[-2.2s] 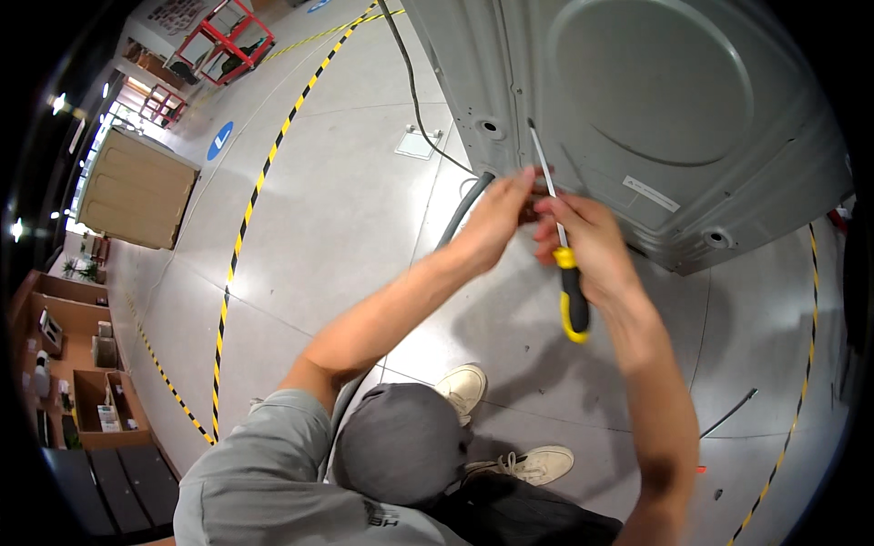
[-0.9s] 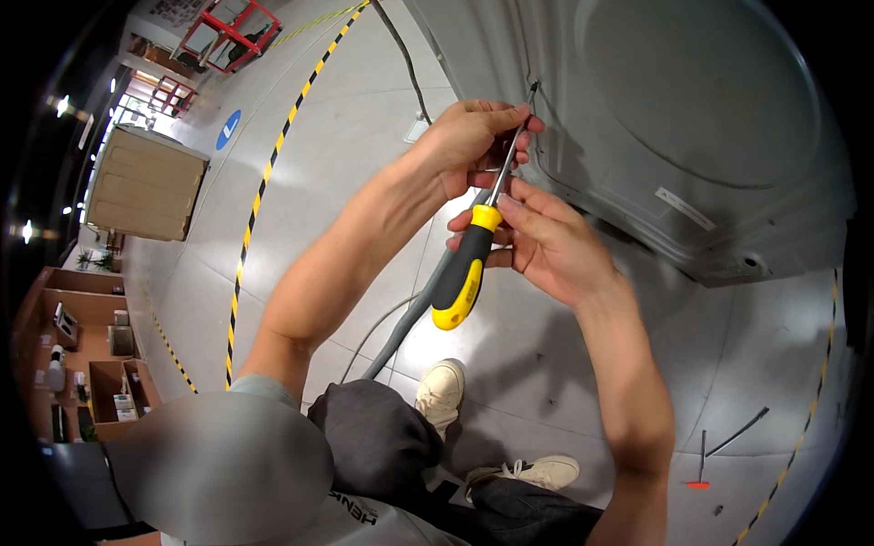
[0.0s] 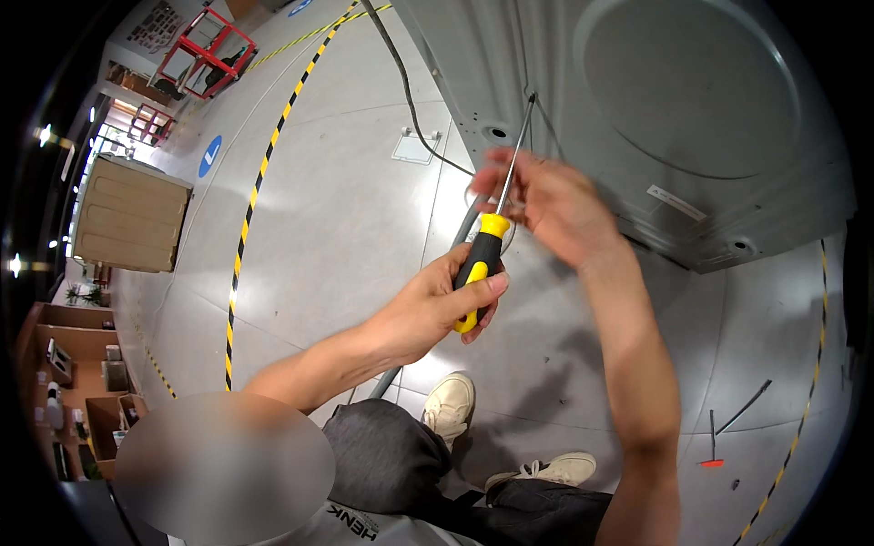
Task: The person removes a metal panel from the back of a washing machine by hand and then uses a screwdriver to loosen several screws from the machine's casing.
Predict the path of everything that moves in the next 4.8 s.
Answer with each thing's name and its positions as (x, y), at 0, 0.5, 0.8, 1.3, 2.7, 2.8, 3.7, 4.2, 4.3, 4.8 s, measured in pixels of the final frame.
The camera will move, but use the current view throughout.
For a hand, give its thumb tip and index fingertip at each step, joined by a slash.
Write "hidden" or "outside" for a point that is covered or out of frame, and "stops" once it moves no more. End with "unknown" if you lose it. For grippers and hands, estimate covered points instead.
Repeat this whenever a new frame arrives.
yellow and black screwdriver: (493, 224) (497, 219) (486, 221) (488, 221) (482, 221) (483, 220) (479, 217) (469, 222) (472, 219) (473, 215)
grey metal cover panel: (680, 89) (680, 89) (680, 89) (680, 89) (593, 167) (594, 167) (595, 171) stops
small metal screw: (533, 97) (546, 97) (546, 97) (550, 98) (569, 105) (573, 105) (567, 101) stops
left hand: (502, 275)/(503, 270) (496, 241)/(501, 286) (488, 238)/(494, 274) (485, 235)/(495, 261) (471, 221)/(486, 250) (475, 223)/(486, 251) (463, 211)/(482, 245) (468, 222)/(471, 247) stops
right hand: (513, 159)/(490, 169) (512, 142)/(506, 158) (504, 141)/(502, 157) (513, 134)/(503, 141) (682, 175)/(690, 182) (684, 174)/(688, 180) (698, 161)/(703, 164) (702, 162)/(700, 164) stops

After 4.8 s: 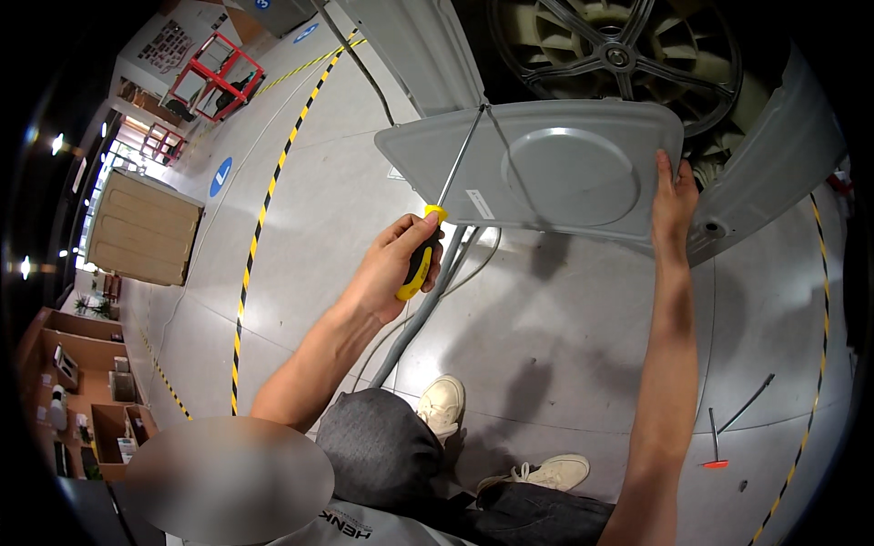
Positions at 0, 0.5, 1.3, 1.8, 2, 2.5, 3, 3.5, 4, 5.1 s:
yellow and black screwdriver: (436, 213) (437, 216) (434, 214) (432, 214) (436, 217) (438, 216) (438, 217) (441, 219) (453, 216) (455, 212)
grey metal cover panel: (554, 171) (555, 171) (555, 169) (562, 167) (548, 169) (548, 170) (574, 159) (559, 160) (550, 166) (558, 167)
left hand: (434, 214)/(439, 237) (436, 217)/(441, 239) (432, 213)/(440, 237) (435, 215)/(437, 236) (436, 216)/(441, 238) (438, 216)/(442, 238) (436, 218)/(434, 241) (437, 219)/(446, 239) (447, 210)/(463, 240) (445, 198)/(460, 232)
right hand: (662, 151)/(660, 155) (661, 151)/(659, 157) (665, 149)/(661, 151) (677, 141)/(678, 140) (669, 148)/(687, 143) (587, 253)/(591, 249) (592, 240)/(602, 239) (598, 232)/(600, 233) stops

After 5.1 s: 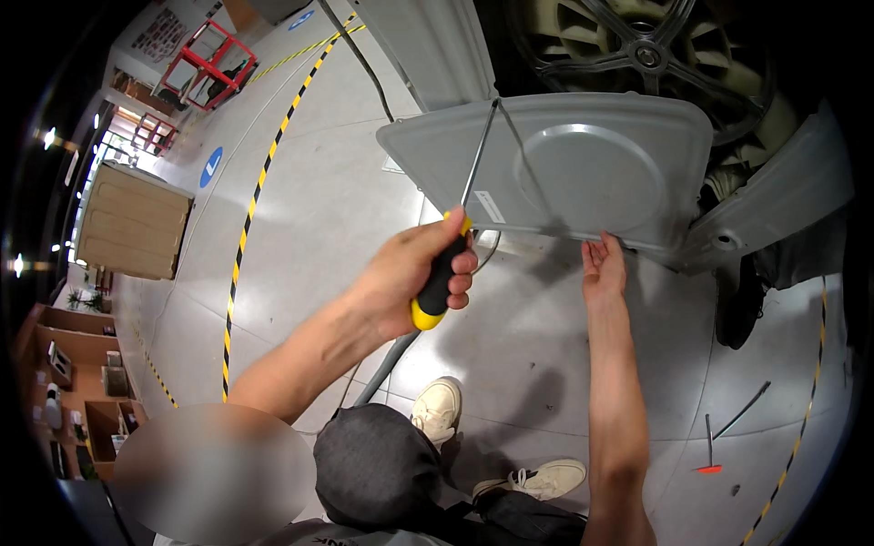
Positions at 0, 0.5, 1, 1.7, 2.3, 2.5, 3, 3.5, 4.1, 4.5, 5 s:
yellow and black screwdriver: (459, 218) (454, 219) (438, 218) (439, 224) (455, 216) (461, 215) (467, 215) (459, 219) (454, 220) (454, 221) (447, 223)
grey metal cover panel: (574, 171) (572, 170) (580, 164) (648, 130) (647, 94) stops
left hand: (448, 203)/(465, 241) (437, 197)/(462, 243) (420, 200)/(445, 236) (424, 201)/(448, 243) (437, 195)/(463, 231) (442, 197)/(472, 232) (450, 191)/(484, 225) (459, 196)/(484, 213) (458, 186)/(477, 203) (468, 187)/(468, 201) (466, 171)/(471, 197)
right hand: (605, 232)/(601, 233) (602, 233)/(605, 232) (600, 235)/(608, 239) (692, 230)/(701, 226) (762, 163)/(787, 183) (766, 145)/(795, 173) (768, 146)/(789, 166) (768, 149)/(786, 164) stops

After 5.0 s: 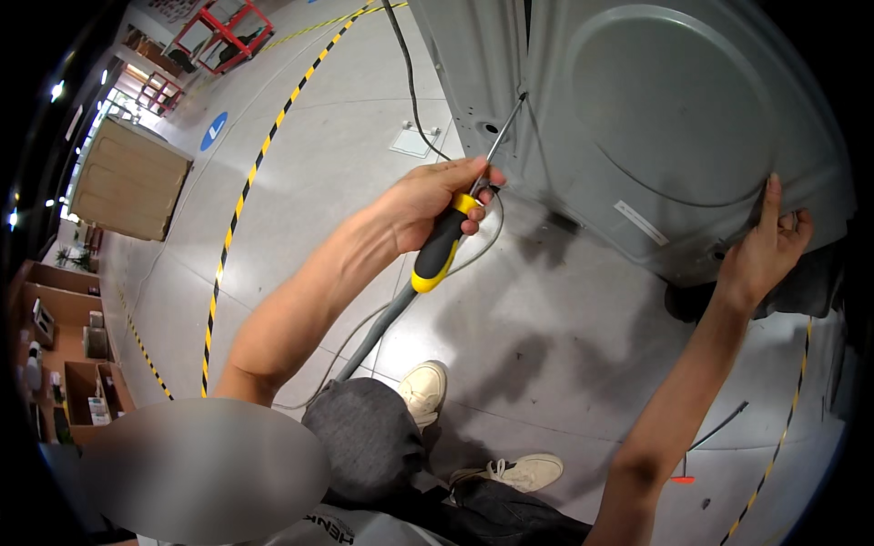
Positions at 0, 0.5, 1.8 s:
yellow and black screwdriver: (464, 203) (467, 208) (439, 152)
small metal screw: (524, 96) (524, 95) (473, 29)
left hand: (490, 157)/(490, 182) (487, 162)/(491, 189) (472, 119)/(464, 147)

